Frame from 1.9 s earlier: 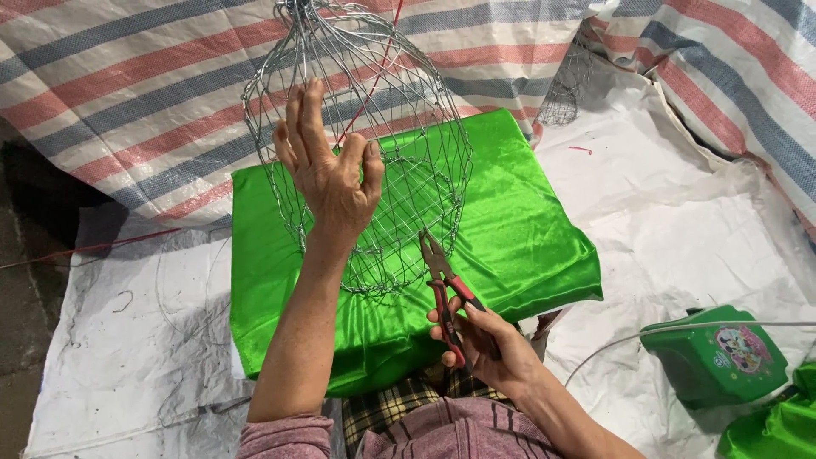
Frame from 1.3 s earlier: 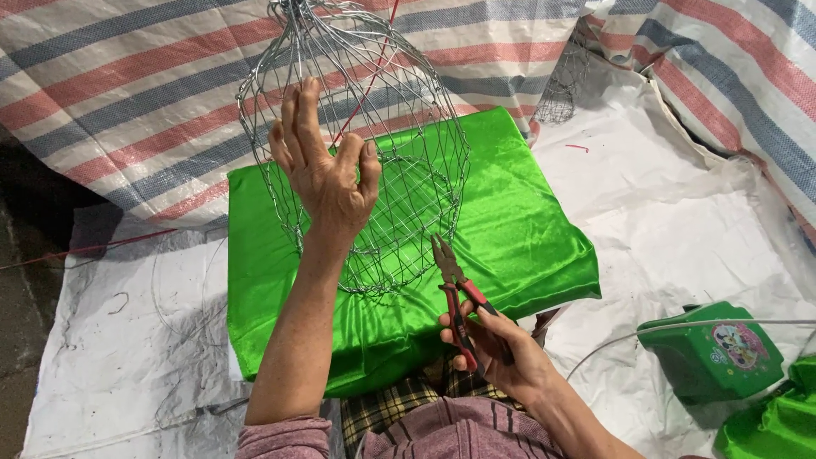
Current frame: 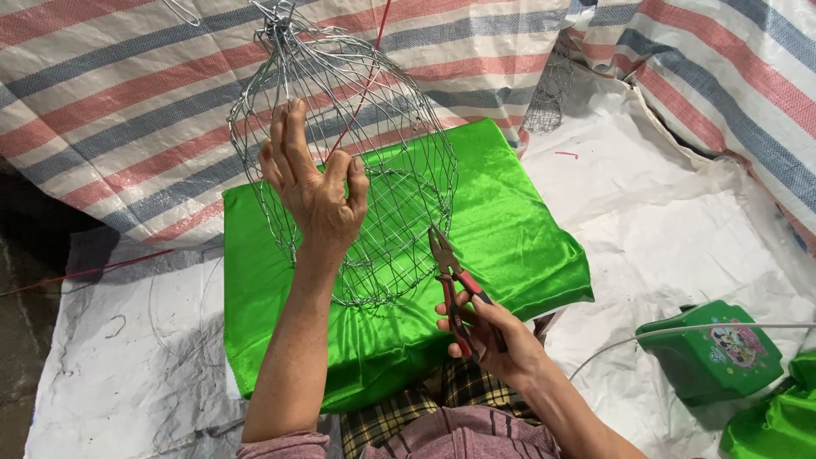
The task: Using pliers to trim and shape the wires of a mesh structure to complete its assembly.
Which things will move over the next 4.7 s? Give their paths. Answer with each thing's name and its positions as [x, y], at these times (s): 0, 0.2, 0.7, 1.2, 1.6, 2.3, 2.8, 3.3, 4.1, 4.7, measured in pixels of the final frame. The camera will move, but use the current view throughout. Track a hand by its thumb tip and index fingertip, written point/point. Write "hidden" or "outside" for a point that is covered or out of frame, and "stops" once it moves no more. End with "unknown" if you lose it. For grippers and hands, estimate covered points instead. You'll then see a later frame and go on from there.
red-handled pliers: [455, 280] [467, 278] [462, 271] [458, 270] [462, 269] [444, 295] [441, 288] [435, 280] [430, 270] [426, 262]
right hand: [474, 299]/[461, 301] [486, 296]/[472, 297] [485, 287]/[472, 285] [479, 283]/[464, 284] [472, 286]/[464, 289] [473, 313]/[458, 317] [453, 307]/[447, 312] [450, 302]/[443, 304] [441, 293]/[428, 284] [437, 286]/[425, 254]

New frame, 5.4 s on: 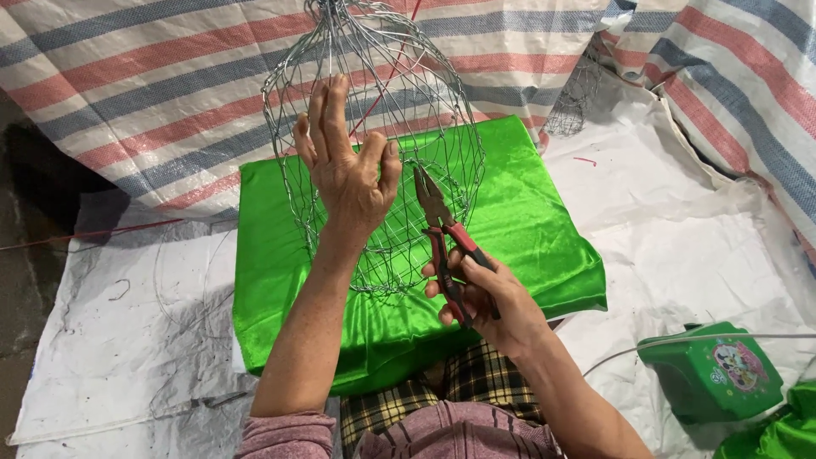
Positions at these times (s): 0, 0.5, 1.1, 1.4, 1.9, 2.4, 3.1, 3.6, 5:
red-handled pliers: [446, 235] [447, 238] [447, 283] [445, 284] [446, 283] [447, 284] [446, 284] [443, 285] [433, 265]
right hand: [463, 263]/[453, 262] [473, 268]/[456, 266] [472, 307]/[451, 305] [471, 304]/[450, 304] [472, 305]/[449, 306] [475, 305]/[454, 304] [475, 305]/[457, 308] [471, 303]/[451, 306] [459, 286]/[443, 288]

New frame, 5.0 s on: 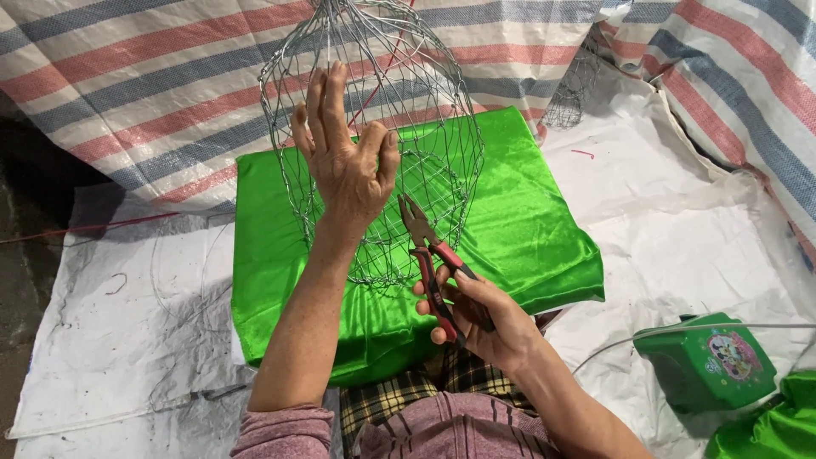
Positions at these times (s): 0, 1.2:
red-handled pliers: [431, 255] [430, 231]
left hand: [392, 126]/[382, 140] [382, 124]/[382, 102]
right hand: [457, 276]/[441, 278] [456, 255]/[436, 255]

